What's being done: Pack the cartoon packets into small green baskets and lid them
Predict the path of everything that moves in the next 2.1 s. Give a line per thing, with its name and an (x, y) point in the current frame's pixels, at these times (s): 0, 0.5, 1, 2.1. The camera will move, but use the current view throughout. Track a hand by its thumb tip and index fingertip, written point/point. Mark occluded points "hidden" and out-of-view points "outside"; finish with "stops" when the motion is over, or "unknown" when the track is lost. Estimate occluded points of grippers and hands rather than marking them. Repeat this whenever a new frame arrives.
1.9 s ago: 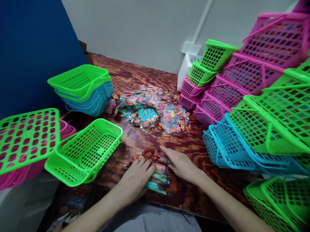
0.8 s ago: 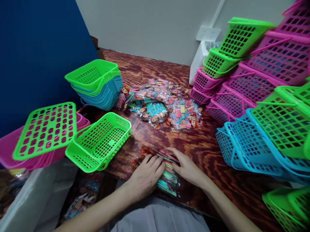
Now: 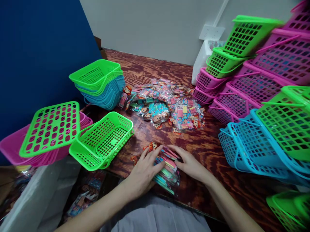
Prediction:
small green basket: (102, 140) (102, 140) (102, 140) (129, 135)
bunch of blue-green cartoon packets: (165, 169) (165, 175) (162, 172) (195, 155)
left hand: (154, 177)/(166, 164) (156, 175)/(166, 161) (160, 177)/(170, 151) (119, 111)/(121, 103)
right hand: (174, 161)/(167, 147) (169, 162)/(162, 153) (168, 172)/(161, 159) (194, 162)/(190, 151)

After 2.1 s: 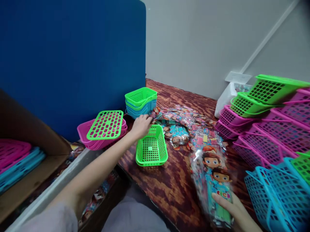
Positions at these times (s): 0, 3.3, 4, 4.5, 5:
small green basket: (152, 145) (169, 152) (176, 163) (182, 162) (180, 162)
bunch of blue-green cartoon packets: (213, 184) (222, 169) (186, 149) (180, 155) (176, 160)
left hand: (151, 124)/(153, 119) (121, 115)/(119, 112) (160, 147)/(165, 140) (159, 147)/(163, 142) (160, 151)/(167, 143)
right hand: (212, 189)/(208, 180) (228, 187)/(227, 168) (190, 163)/(185, 148) (184, 165)/(179, 163) (175, 166)/(179, 160)

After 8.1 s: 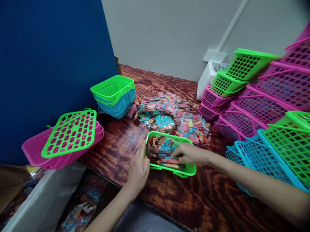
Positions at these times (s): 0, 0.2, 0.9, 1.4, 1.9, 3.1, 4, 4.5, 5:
small green basket: (170, 155) (170, 155) (170, 158) (170, 158) (172, 158) (184, 154) stops
bunch of blue-green cartoon packets: (164, 152) (164, 151) (166, 155) (169, 157) (170, 159) (179, 153) (173, 151) (176, 154) (181, 152)
left hand: (145, 157)/(146, 139) (145, 155)/(146, 140) (165, 163)/(160, 165) (161, 162)/(163, 159) (160, 157)/(160, 159) (163, 144)/(165, 143) (160, 146)/(168, 140) (164, 147)/(169, 141) (187, 161)/(176, 163)
right hand: (176, 162)/(172, 163) (173, 167)/(170, 165) (177, 162)/(168, 161) (177, 166)/(175, 170) (178, 155)/(173, 153) (191, 149)/(183, 144) (178, 150)/(177, 149) (186, 158)/(183, 158) (186, 158)/(183, 158)

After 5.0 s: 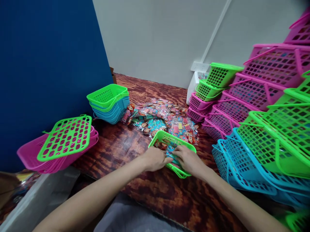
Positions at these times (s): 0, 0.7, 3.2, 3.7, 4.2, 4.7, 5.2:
small green basket: (172, 153) (188, 163) hidden hidden (118, 136) stops
bunch of blue-green cartoon packets: (170, 151) (186, 164) hidden hidden (119, 137) stops
bunch of pink cartoon packets: hidden hidden hidden hidden (162, 156) (163, 160) (161, 173)
left hand: (174, 159)/(166, 162) (176, 171)/(180, 166) unknown
right hand: (174, 157)/(172, 157) (194, 162)/(185, 156) (171, 113)/(173, 102) (177, 111)/(174, 104) (181, 162)/(170, 151) (172, 155)/(173, 144) (170, 171)/(164, 160)

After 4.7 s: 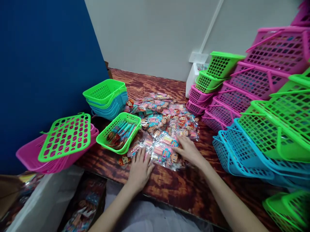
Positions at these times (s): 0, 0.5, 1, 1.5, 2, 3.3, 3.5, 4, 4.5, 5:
bunch of pink cartoon packets: (166, 153) (165, 166) (170, 177) (177, 192) (181, 191) (181, 192) (180, 193) (180, 195) (179, 192) (178, 195)
left hand: (152, 166)/(151, 155) (156, 175)/(159, 160) (159, 176)/(166, 165) (170, 176)/(167, 172) (165, 193)/(167, 190) (168, 193)/(173, 188) (167, 192)/(171, 187) (164, 194)/(170, 172) (167, 193)/(168, 179) (166, 195)/(170, 188)
right hand: (175, 148)/(175, 137) (173, 163)/(168, 154) (177, 178)/(171, 166) (188, 181)/(178, 166) (199, 200)/(192, 188) (194, 181)/(193, 178) (194, 182)/(191, 170) (187, 185)/(182, 181) (187, 184)/(181, 179) (187, 192)/(179, 182)

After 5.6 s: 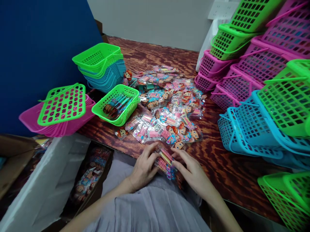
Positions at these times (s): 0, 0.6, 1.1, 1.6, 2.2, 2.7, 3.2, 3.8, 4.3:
bunch of pink cartoon packets: (168, 164) (169, 162) (169, 161) (168, 158) (169, 160) (172, 163) (174, 167) (170, 166) (165, 166)
left hand: (157, 164)/(162, 156) (157, 163)/(161, 157) (158, 162)/(162, 151) (157, 159)/(160, 144) (155, 160)/(162, 142) (164, 163)/(174, 146) (164, 164)/(167, 160) (158, 162)/(167, 154) (157, 162)/(161, 157)
right hand: (175, 161)/(170, 150) (182, 155)/(175, 142) (172, 163)/(171, 155) (173, 160)/(172, 151) (171, 165)/(168, 150) (170, 170)/(170, 146) (169, 136)/(165, 128) (166, 133)/(161, 129) (164, 152)/(162, 153)

